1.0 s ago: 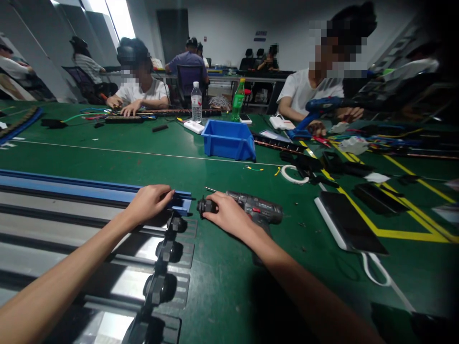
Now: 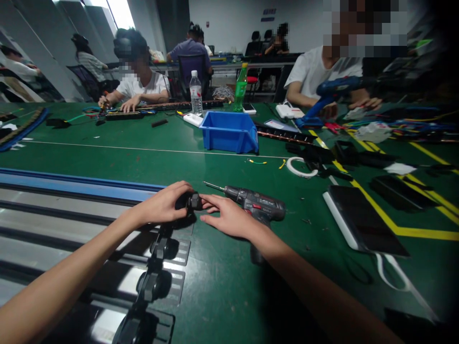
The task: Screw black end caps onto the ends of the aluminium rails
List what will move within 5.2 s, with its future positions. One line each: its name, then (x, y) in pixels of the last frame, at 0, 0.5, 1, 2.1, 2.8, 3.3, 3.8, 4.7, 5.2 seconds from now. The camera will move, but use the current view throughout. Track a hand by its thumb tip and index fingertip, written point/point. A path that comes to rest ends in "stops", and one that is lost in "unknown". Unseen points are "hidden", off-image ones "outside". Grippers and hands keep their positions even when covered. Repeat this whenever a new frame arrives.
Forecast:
black and red cordless drill: (258, 207) (258, 207) (258, 207) (258, 207) (258, 207) (258, 207) (259, 208) (259, 208) (266, 201)
left hand: (186, 209)/(197, 195) (186, 209)/(194, 196) (185, 208)/(195, 195) (179, 183)/(184, 181) (203, 218)/(203, 214) (197, 201)/(195, 206) (180, 176)/(184, 176) (185, 182)/(184, 184) (182, 181)/(183, 181)
right hand: (202, 218)/(194, 198) (200, 223)/(193, 197) (200, 222)/(194, 197) (298, 200)/(304, 204) (202, 208)/(206, 208) (216, 204)/(216, 205) (246, 226)/(272, 235) (248, 225)/(259, 239) (263, 220)/(267, 228)

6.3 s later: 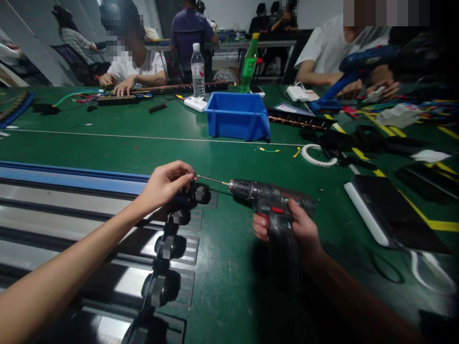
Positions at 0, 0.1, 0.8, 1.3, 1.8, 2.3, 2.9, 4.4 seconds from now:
black and red cordless drill: (277, 204) (277, 203) (275, 204) (275, 204) (274, 204) (276, 199) (271, 191) (267, 192)
left hand: (195, 177)/(194, 176) (195, 178)/(194, 176) (195, 178)/(194, 178) (195, 179)/(194, 179) (196, 180)/(199, 173) (188, 171)/(189, 159) (174, 171)/(181, 159) (190, 200)/(182, 208)
right hand: (286, 198)/(265, 219) (287, 197)/(268, 220) (286, 198)/(267, 222) (286, 198)/(267, 223) (286, 197)/(267, 223) (285, 193)/(270, 214) (278, 188)/(267, 204) (276, 192)/(265, 212)

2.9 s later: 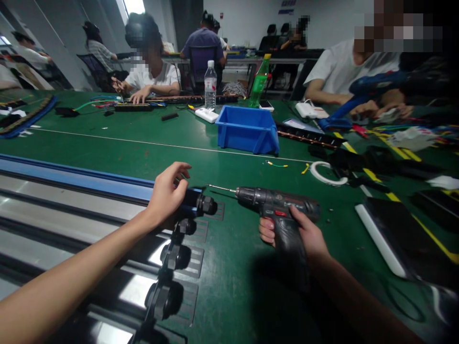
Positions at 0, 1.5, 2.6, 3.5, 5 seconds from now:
small metal screw: (210, 185) (204, 194) hidden hidden hidden
left hand: (185, 181)/(192, 170) (198, 211)/(189, 218) (197, 210)/(190, 218) (197, 211)/(190, 217) (201, 214)/(194, 214)
right hand: (288, 206)/(275, 222) (285, 210)/(274, 230) (273, 218)/(271, 232) (275, 217)/(268, 228) (275, 221)/(268, 224)

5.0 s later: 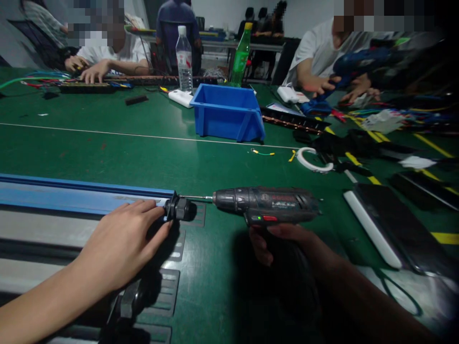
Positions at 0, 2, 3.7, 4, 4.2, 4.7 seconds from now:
black and red cordless drill: (270, 211) hidden hidden hidden (275, 207) (295, 228)

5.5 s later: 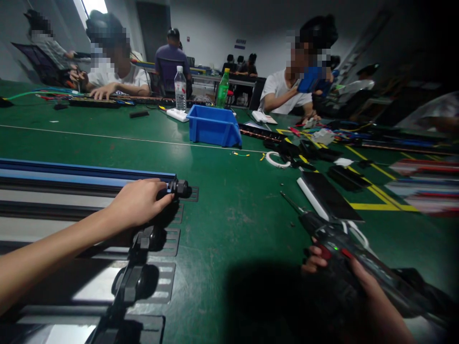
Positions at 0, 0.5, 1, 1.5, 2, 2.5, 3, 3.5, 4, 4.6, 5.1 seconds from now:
black and red cordless drill: (312, 227) (350, 252) (318, 233) (245, 195) stops
left hand: (174, 195)/(166, 195) (174, 194)/(167, 195) (174, 190)/(164, 189) (161, 167)/(165, 171) (173, 182)/(176, 174) (172, 180)/(173, 178) (174, 186)/(177, 179) (176, 188)/(178, 184) (175, 185)/(174, 187) (170, 182)/(170, 184) (169, 182)/(169, 184)

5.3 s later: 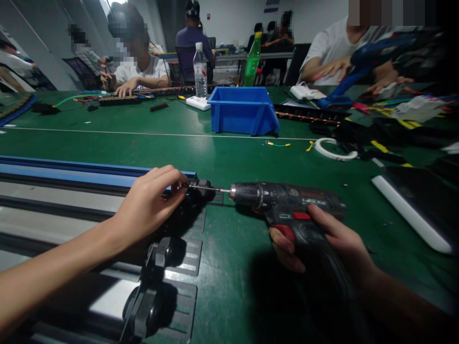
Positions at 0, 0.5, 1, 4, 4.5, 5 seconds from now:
black and red cordless drill: (296, 209) (298, 211) (317, 208) (297, 215) (296, 214) (309, 213)
small metal screw: (187, 185) (188, 188) (207, 178) hidden hidden hidden
left hand: (184, 188)/(185, 192) (183, 187)/(187, 193) (192, 190)/(191, 174) (196, 193)/(187, 201) (196, 193)/(186, 200) (194, 190)/(179, 205)
right hand: (302, 203)/(288, 249) (303, 205)/(290, 249) (320, 205)/(308, 245) (293, 227)/(288, 253) (293, 227)/(292, 251) (307, 222)/(295, 239)

